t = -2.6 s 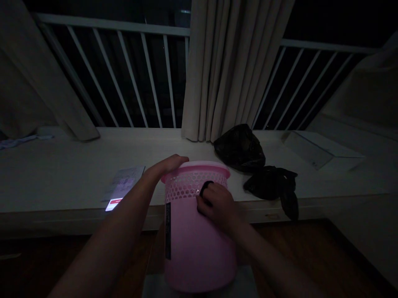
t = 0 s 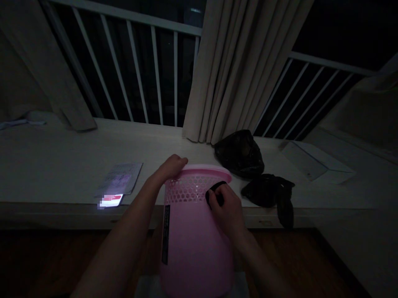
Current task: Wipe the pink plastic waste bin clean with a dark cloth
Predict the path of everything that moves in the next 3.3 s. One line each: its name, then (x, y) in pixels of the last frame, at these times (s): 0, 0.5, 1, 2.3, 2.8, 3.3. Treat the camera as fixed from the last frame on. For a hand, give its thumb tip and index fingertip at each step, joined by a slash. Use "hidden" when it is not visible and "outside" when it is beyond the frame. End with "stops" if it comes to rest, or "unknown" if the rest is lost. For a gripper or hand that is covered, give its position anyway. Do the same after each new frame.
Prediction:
dark cloth: (215, 191) (223, 257) (226, 261) (222, 182) (213, 199) (223, 283)
left hand: (186, 162)/(182, 169) (184, 159)/(179, 169) (184, 159)/(181, 168) (207, 161)/(197, 174) (205, 160)/(195, 174) (204, 159)/(195, 169)
right hand: (211, 190)/(216, 200) (222, 264)/(227, 279) (221, 269)/(222, 279) (222, 178)/(222, 187) (208, 203)/(210, 211) (216, 285)/outside

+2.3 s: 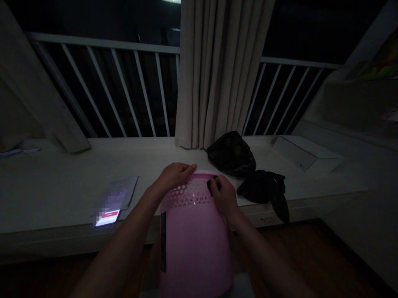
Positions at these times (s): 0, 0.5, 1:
dark cloth: (212, 184) (204, 202) (222, 284)
right hand: (211, 180)/(213, 188) (200, 206)/(202, 213) (215, 287)/outside

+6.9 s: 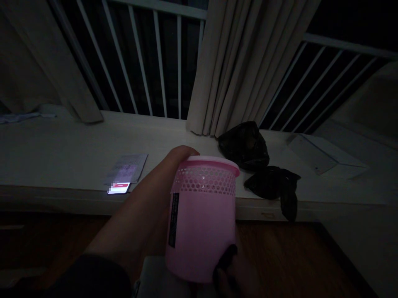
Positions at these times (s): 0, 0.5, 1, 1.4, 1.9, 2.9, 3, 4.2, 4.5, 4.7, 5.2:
pink plastic waste bin: hidden (201, 217) (201, 217) (200, 216) (204, 218) (201, 208) (200, 208) (204, 214) stops
dark cloth: (226, 258) (226, 211) (231, 204) (231, 204) (236, 202) (216, 282) (223, 278) (177, 252) (176, 236) (179, 212) (203, 165)
right hand: (224, 266)/(222, 272) (225, 207)/(229, 221) (232, 198)/(234, 211) (233, 196)/(236, 210) (240, 192)/(238, 203) (212, 289)/outside (217, 288)/outside (166, 290)/(176, 291) (167, 265)/(173, 268) (172, 236)/(175, 238) (197, 175)/(199, 176)

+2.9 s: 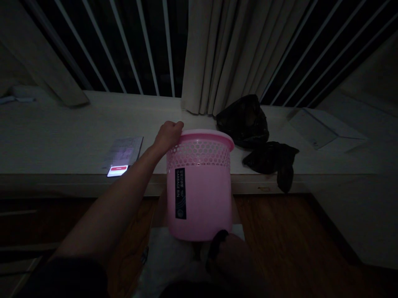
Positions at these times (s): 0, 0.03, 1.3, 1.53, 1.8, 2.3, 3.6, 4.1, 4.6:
dark cloth: (216, 243) (222, 240) (179, 222) (177, 210) (178, 188) (200, 142) (220, 148) (192, 195) (203, 213)
left hand: (181, 124)/(181, 136) (181, 124)/(182, 135) (184, 130)/(184, 134) (182, 131)/(183, 133) (181, 133)/(183, 134) (186, 131)/(187, 133) (184, 132)/(185, 133) stops
right hand: (212, 249)/(216, 260) (217, 248)/(220, 259) (171, 252)/(181, 252) (170, 234)/(176, 236) (172, 209)/(176, 211) (193, 152)/(196, 154) (214, 150)/(217, 159) (179, 213)/(184, 217) (196, 223)/(200, 234)

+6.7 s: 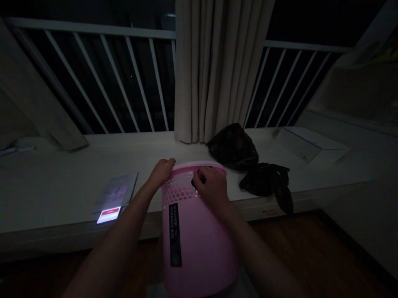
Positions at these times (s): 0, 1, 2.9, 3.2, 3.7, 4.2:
dark cloth: (199, 176) (232, 261) (230, 242) (224, 208) (206, 266) (224, 210)
left hand: (172, 165)/(174, 166) (173, 161)/(173, 171) (166, 164)/(169, 178) (188, 159)/(185, 172) (189, 157)/(186, 168) (189, 158)/(186, 168)
right hand: (197, 172)/(200, 182) (231, 265)/(226, 272) (229, 239)/(235, 259) (220, 205)/(227, 220) (199, 281)/(206, 297) (219, 213)/(226, 229)

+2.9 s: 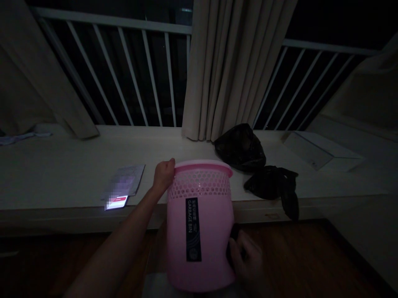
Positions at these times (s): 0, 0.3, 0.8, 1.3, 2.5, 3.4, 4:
dark cloth: (233, 240) (229, 206) (208, 260) (229, 208) (201, 198) (220, 202) (188, 234)
left hand: (174, 158)/(175, 172) (196, 155)/(191, 168) (197, 154)/(193, 164) (196, 154)/(193, 164) (194, 154)/(190, 163) (199, 154)/(194, 162) (200, 155)/(194, 164)
right hand: (232, 237)/(237, 257) (225, 203)/(231, 218) (200, 273)/(207, 290) (223, 211)/(230, 227) (193, 211)/(197, 221) (214, 207)/(221, 224) (174, 258)/(182, 262)

